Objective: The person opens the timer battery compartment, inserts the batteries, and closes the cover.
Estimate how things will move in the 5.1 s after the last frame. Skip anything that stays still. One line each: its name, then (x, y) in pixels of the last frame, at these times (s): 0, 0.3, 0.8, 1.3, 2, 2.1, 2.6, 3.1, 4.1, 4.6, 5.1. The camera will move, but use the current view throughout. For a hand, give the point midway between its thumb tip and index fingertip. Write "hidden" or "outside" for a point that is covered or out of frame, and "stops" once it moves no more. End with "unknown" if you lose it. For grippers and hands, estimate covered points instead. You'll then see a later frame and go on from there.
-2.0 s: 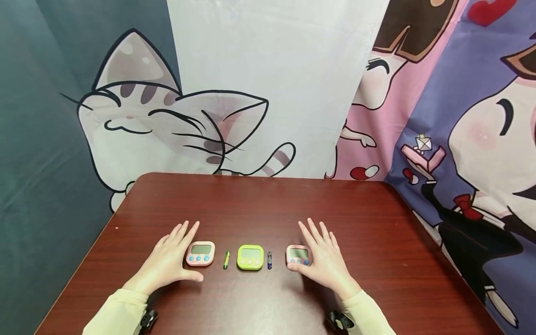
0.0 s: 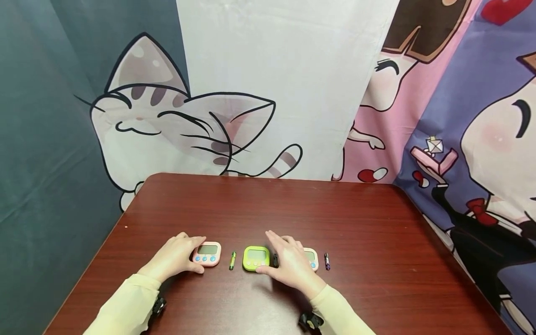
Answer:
right hand: (260, 251) (254, 252) (246, 252) (241, 253) (234, 254) (233, 253) (226, 252) (225, 253) (216, 258) stops

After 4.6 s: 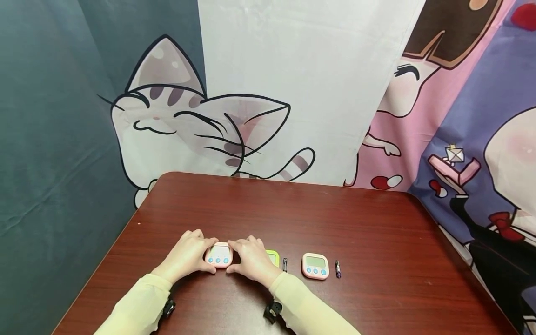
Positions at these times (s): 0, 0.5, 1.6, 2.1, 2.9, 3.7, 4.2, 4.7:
pink digital timer: (219, 255) (219, 255) (224, 256) (230, 259) (233, 258) stops
left hand: (214, 259) (215, 260) (219, 259) (226, 262) (227, 261) (228, 259) (226, 253) (224, 254)
right hand: (225, 259) (226, 257) (229, 253) (232, 258) (237, 257) (238, 255) (236, 259) (234, 261)

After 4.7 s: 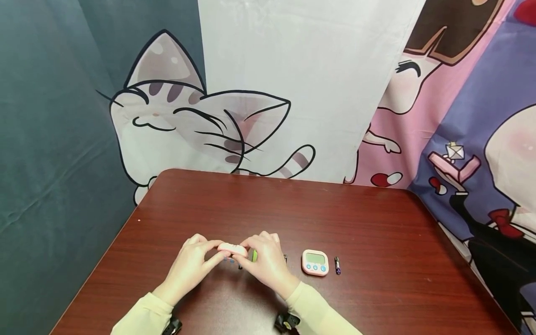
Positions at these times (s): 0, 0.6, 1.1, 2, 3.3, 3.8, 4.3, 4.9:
pink digital timer: (233, 251) (236, 251) (234, 248) (233, 251) (233, 250) (233, 252) (233, 258) (234, 266)
left hand: (224, 251) (224, 246) (224, 252) (225, 252) (225, 248) (227, 251) (228, 255) (227, 263)
right hand: (235, 258) (235, 254) (236, 254) (230, 257) (231, 268) (229, 266) (238, 257) (236, 266)

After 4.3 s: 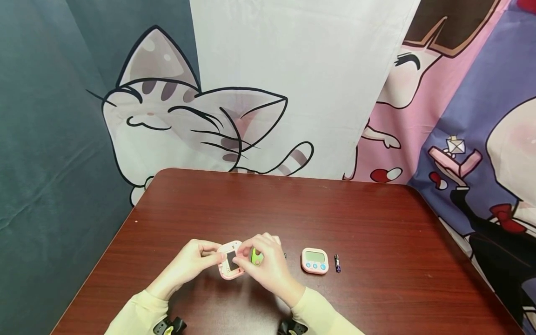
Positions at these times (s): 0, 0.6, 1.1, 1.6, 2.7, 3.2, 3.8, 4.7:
pink digital timer: (231, 260) (232, 267) (232, 272) (231, 275) (233, 275) (230, 272) (229, 270) (224, 267)
pink battery cover: hidden (241, 265) (242, 271) (240, 274) (247, 273) (244, 271) (244, 269) (244, 282)
left hand: (226, 256) (225, 264) (226, 268) (225, 272) (227, 269) (224, 266) (223, 266) (218, 262)
right hand: (235, 258) (234, 267) (236, 275) (235, 279) (239, 278) (237, 274) (238, 266) (241, 276)

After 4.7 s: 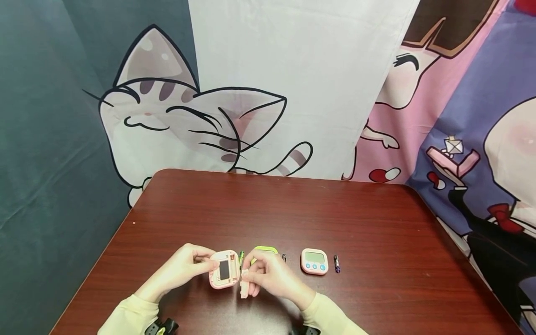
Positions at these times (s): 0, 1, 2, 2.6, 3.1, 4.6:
pink digital timer: (224, 269) (219, 268) (216, 266) (214, 266) (211, 268) (211, 269)
pink battery cover: (245, 284) (245, 310) stops
left hand: (218, 264) (212, 263) (209, 262) (207, 262) stops
right hand: (241, 278) (243, 303) (242, 299) (238, 262) (232, 262) (239, 262)

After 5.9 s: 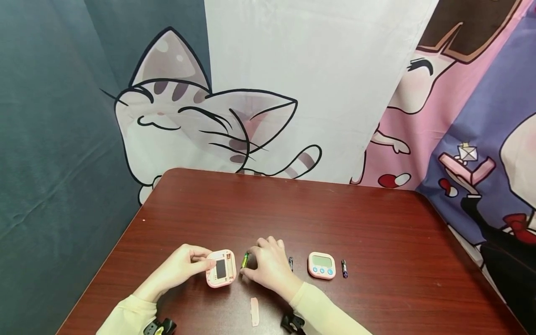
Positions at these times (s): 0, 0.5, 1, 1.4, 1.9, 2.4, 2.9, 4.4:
pink digital timer: (221, 268) (220, 267) (223, 268) (226, 270) (228, 274) (229, 275) (228, 275) (236, 290)
green battery: (245, 262) (240, 268) (241, 275) (241, 280) (240, 287) (238, 289) (238, 287) (246, 291)
left hand: (215, 263) (215, 262) (218, 263) (221, 265) (224, 268) (224, 269) (224, 269) (233, 286)
right hand: (243, 265) (239, 272) (240, 280) (239, 286) (237, 291) (235, 292) (235, 289) (241, 291)

